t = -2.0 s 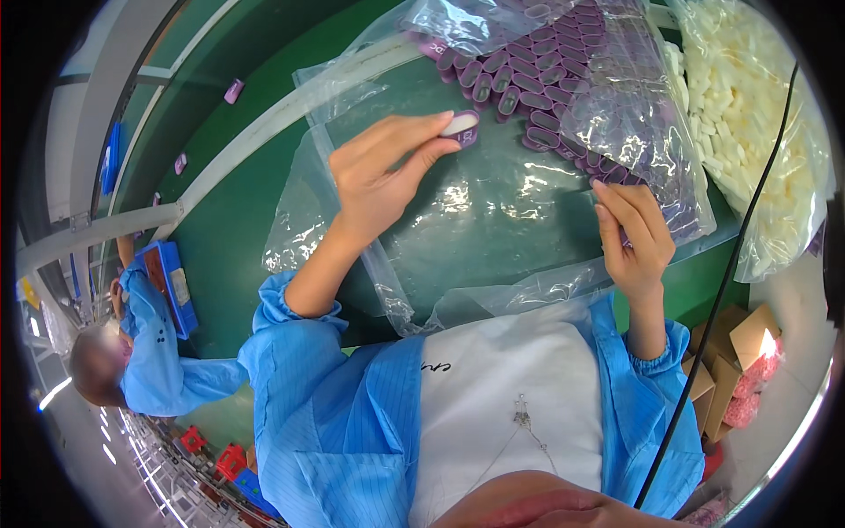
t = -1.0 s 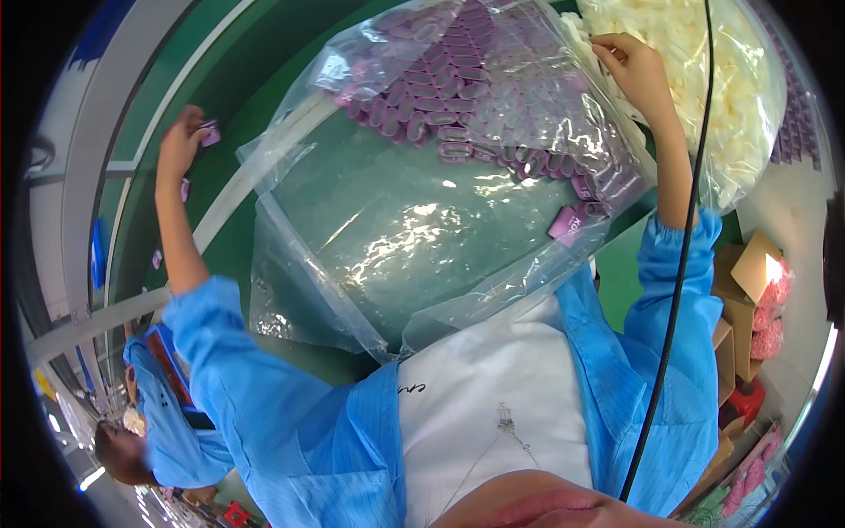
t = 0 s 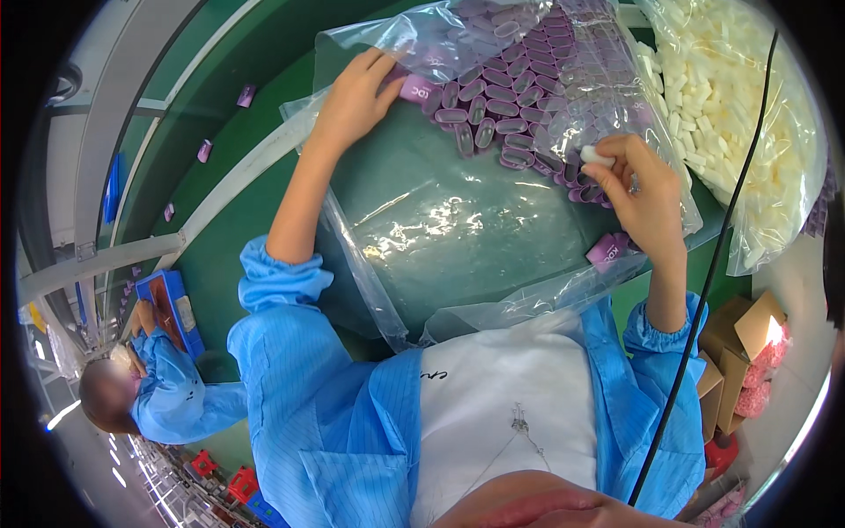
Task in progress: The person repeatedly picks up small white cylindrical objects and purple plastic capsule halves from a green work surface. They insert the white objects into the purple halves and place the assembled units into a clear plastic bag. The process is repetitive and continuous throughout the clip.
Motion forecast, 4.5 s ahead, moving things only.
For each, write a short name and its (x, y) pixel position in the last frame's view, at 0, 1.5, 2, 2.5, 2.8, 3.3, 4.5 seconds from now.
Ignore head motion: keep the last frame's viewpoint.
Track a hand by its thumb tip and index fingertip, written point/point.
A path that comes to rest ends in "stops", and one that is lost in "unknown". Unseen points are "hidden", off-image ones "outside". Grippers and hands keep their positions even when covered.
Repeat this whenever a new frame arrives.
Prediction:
purple plastic shell: hidden (496, 238) (497, 234) (497, 235) (502, 232) hidden (284, 120)
white oblong insert: (595, 156) (509, 243) (511, 239) (512, 241) (518, 244) (506, 245) hidden
purple plastic shell: (419, 90) (419, 90) (419, 90) (419, 90) (419, 90) (419, 90) (423, 150)
left hand: (399, 85)/(402, 57) (498, 248)/(518, 227) (505, 252)/(517, 229) (505, 253)/(515, 230) (506, 253)/(514, 229) (505, 251)/(511, 229) (424, 158)/(418, 122)
right hand: (588, 168)/(601, 153) (533, 263)/(521, 241) (529, 258)/(516, 238) (520, 253)/(518, 238) (529, 245)/(529, 233) (508, 244)/(521, 230) (599, 198)/(613, 172)

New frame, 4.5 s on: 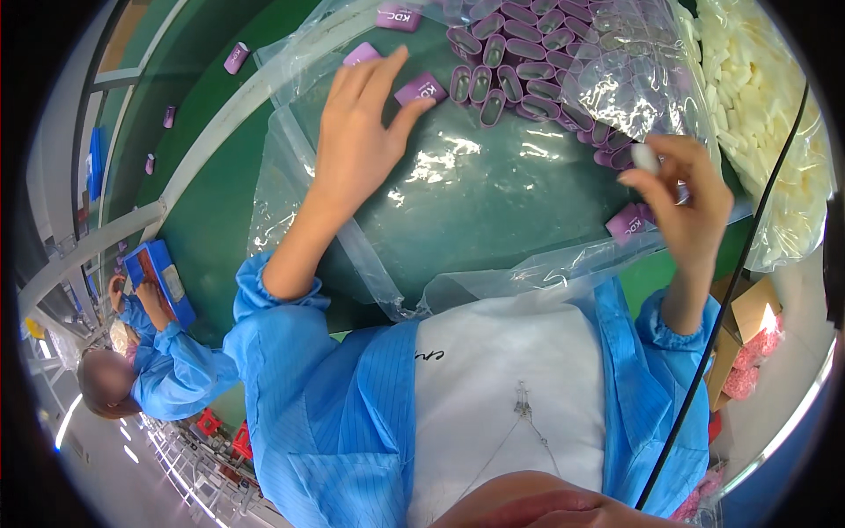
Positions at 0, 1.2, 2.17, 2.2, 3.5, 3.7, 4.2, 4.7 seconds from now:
purple plastic shell: (419, 92) (513, 194) (518, 192) (519, 192) (235, 52) stops
white oblong insert: (644, 158) (517, 200) (518, 198) (517, 198) hidden hidden hidden hidden
purple plastic shell: (362, 57) (362, 57) (362, 57) (362, 57) (375, 65) (370, 79) (424, 121) (515, 188)
white oblong insert: hidden hidden hidden hidden hidden hidden (714, 120) (522, 194)
left hand: (420, 102)/(413, 60) (516, 211)/(519, 187) (516, 209)/(523, 184) (515, 209)/(522, 184) (362, 76)/(386, 41) (375, 97)/(388, 52) (426, 147)/(426, 115) (513, 201)/(517, 174)
right hand: (627, 168)/(648, 142) (538, 218)/(531, 197) (542, 227)/(527, 195) (541, 227)/(527, 195) (739, 100)/(744, 93) (742, 102)/(748, 97) (704, 125)/(709, 97) (537, 208)/(532, 183)

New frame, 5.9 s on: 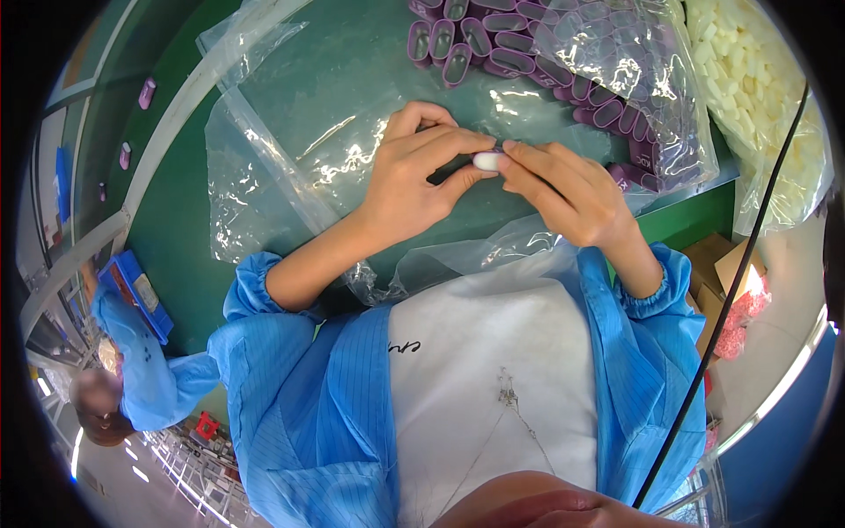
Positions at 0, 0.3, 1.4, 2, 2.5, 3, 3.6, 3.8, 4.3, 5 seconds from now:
purple plastic shell: (490, 154) (497, 157) (137, 113) stops
purple plastic shell: (419, 42) (419, 42) (443, 26) (487, 162) (497, 155) (500, 156) (205, 10) (168, 57) stops
white oblong insert: hidden hidden (603, 100) (493, 161) (499, 163) (500, 164) hidden hidden hidden hidden
purple plastic shell: (456, 65) (456, 65) (456, 65) (456, 65) (456, 65) (456, 65) (456, 65) (456, 65) (463, 65) (500, 143)
white oblong insert: hidden hidden hidden hidden hidden hidden hidden hidden (677, 43) (502, 147)
left hand: (485, 171)/(490, 145) (471, 171)/(483, 144) (434, 59)/(420, 24) (476, 169)/(486, 145) (481, 170)/(492, 143) (483, 172)/(499, 146) (185, 30)/(192, 16) (200, 8)/outside (479, 85)/(456, 54) (500, 158)/(507, 129)
right hand: (515, 182)/(512, 156) (515, 187)/(509, 158) (595, 115)/(607, 82) (516, 177)/(503, 154) (525, 180)/(519, 156) (538, 180)/(524, 159) (715, 53)/(720, 53) (695, 50)/(710, 59) (670, 93)/(677, 61) (525, 164)/(515, 139)

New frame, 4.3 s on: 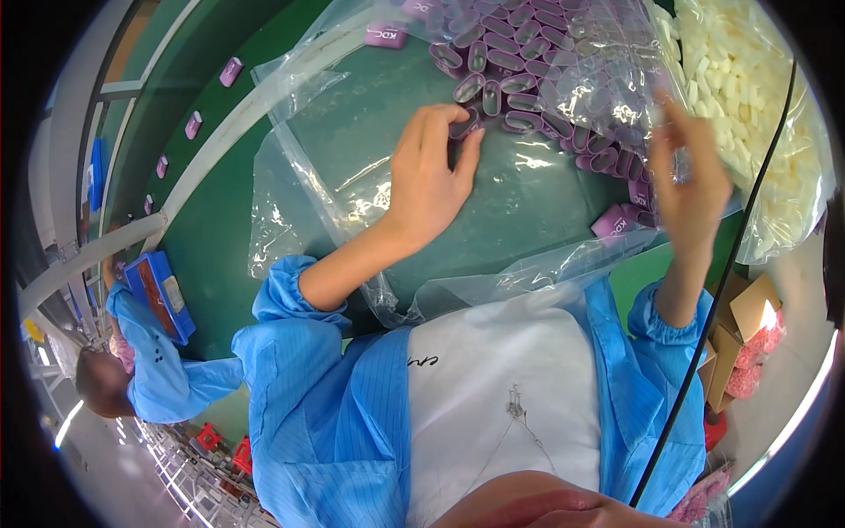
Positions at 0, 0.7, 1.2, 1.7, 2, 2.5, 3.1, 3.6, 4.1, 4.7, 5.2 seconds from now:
purple plastic shell: (463, 124) (493, 193) (502, 195) (509, 192) (511, 193) (516, 194) (262, 54) (218, 114) stops
white oblong insert: (659, 84) (498, 196) (505, 198) (509, 198) (512, 200) (512, 200) hidden hidden hidden hidden hidden
purple plastic shell: (467, 88) (467, 88) (467, 88) (467, 88) (467, 88) (467, 88) (467, 88) (501, 87) (535, 189) stops
white oblong insert: hidden hidden hidden hidden hidden hidden hidden hidden (685, 105) (533, 193) (531, 193)
left hand: (482, 140)/(461, 113) (500, 206)/(506, 180) (509, 208)/(512, 185) (513, 207)/(514, 184) (513, 207)/(516, 186) (507, 205)/(512, 182) (247, 43)/(240, 28) (511, 110)/(498, 83) (525, 203)/(531, 180) stops
right hand: (654, 136)/(659, 103) (519, 211)/(508, 189) (524, 215)/(509, 198) (536, 212)/(524, 189) (543, 214)/(527, 192) (581, 198)/(578, 174) (711, 116)/(716, 114) (711, 116)/(719, 118) (672, 120)/(681, 114) (554, 212)/(548, 196) (562, 213)/(553, 191)

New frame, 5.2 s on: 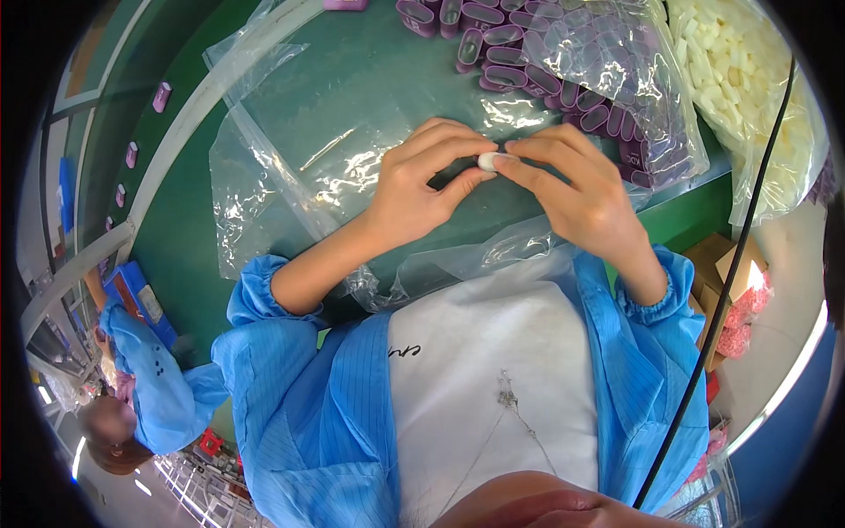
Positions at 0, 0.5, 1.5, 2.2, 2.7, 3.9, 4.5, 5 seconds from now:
purple plastic shell: (490, 157) (500, 158) (500, 166) (201, 30) (173, 64) stops
purple plastic shell: (345, 4) (345, 4) (345, 4) (345, 4) outside (498, 151) (509, 150) (508, 156)
left hand: (484, 175)/(492, 146) (484, 177)/(491, 148) (487, 182)/(496, 155) (191, 35)/(197, 17) (326, 8)/outside (499, 167)/(506, 142) (498, 172)/(509, 143) (500, 175)/(510, 148)
right hand: (525, 183)/(512, 159) (525, 185)/(519, 162) (523, 187)/(518, 166) (692, 66)/(695, 63) (679, 46)/(691, 49) (520, 174)/(513, 151) (535, 174)/(529, 150) (534, 185)/(519, 157)

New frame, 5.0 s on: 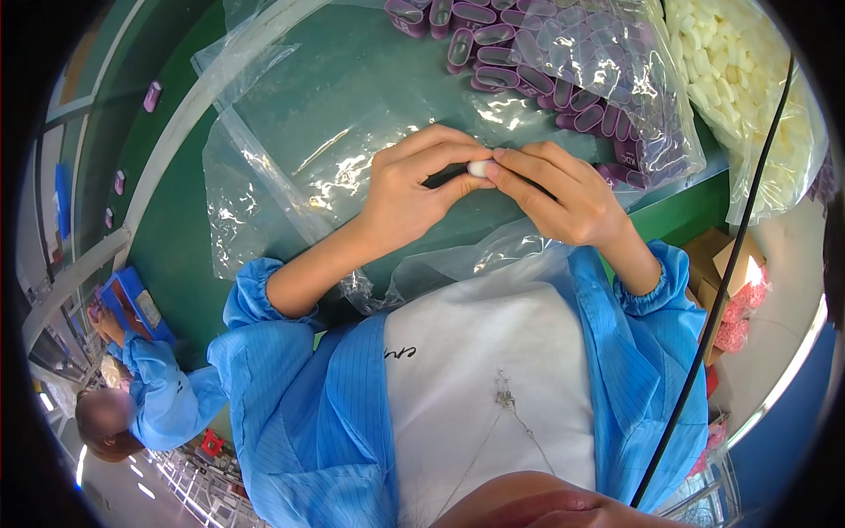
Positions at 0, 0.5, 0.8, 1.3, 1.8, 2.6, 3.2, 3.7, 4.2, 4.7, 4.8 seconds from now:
purple plastic shell: (481, 162) (509, 160) (212, 26) (172, 61) stops
white oblong insert: (479, 169) (479, 168) (212, 20) hidden hidden hidden hidden hidden hidden hidden hidden
purple plastic shell: hidden hidden hidden hidden (482, 126) (493, 158) (500, 154) (433, 100) (221, 9) (211, 18) (211, 18)
white oblong insert: hidden hidden hidden hidden (574, 148) (488, 163) (494, 166) (417, 105) hidden hidden hidden
purple plastic shell: hidden hidden hidden hidden hidden (506, 77) (506, 77) (506, 77) (506, 77) (511, 98) (505, 117)
left hand: (480, 178)/(489, 151) (469, 175)/(472, 146) (207, 28)/(207, 6) (391, 41)/(387, 28) (470, 149)/(455, 117) (485, 173)/(487, 147) (492, 178)/(490, 150) (409, 111)/(405, 86) (220, 4)/outside (505, 111)/(516, 86) (503, 131)/(514, 106)
right hand: (514, 187)/(496, 161) (516, 183)/(503, 156) (702, 96)/(704, 87) (692, 88)/(696, 77) (578, 161)/(578, 136) (508, 183)/(500, 156) (528, 186)/(517, 160) (583, 152)/(600, 130) (689, 71)/(700, 77) (695, 69)/(703, 74) (693, 66)/(702, 70)

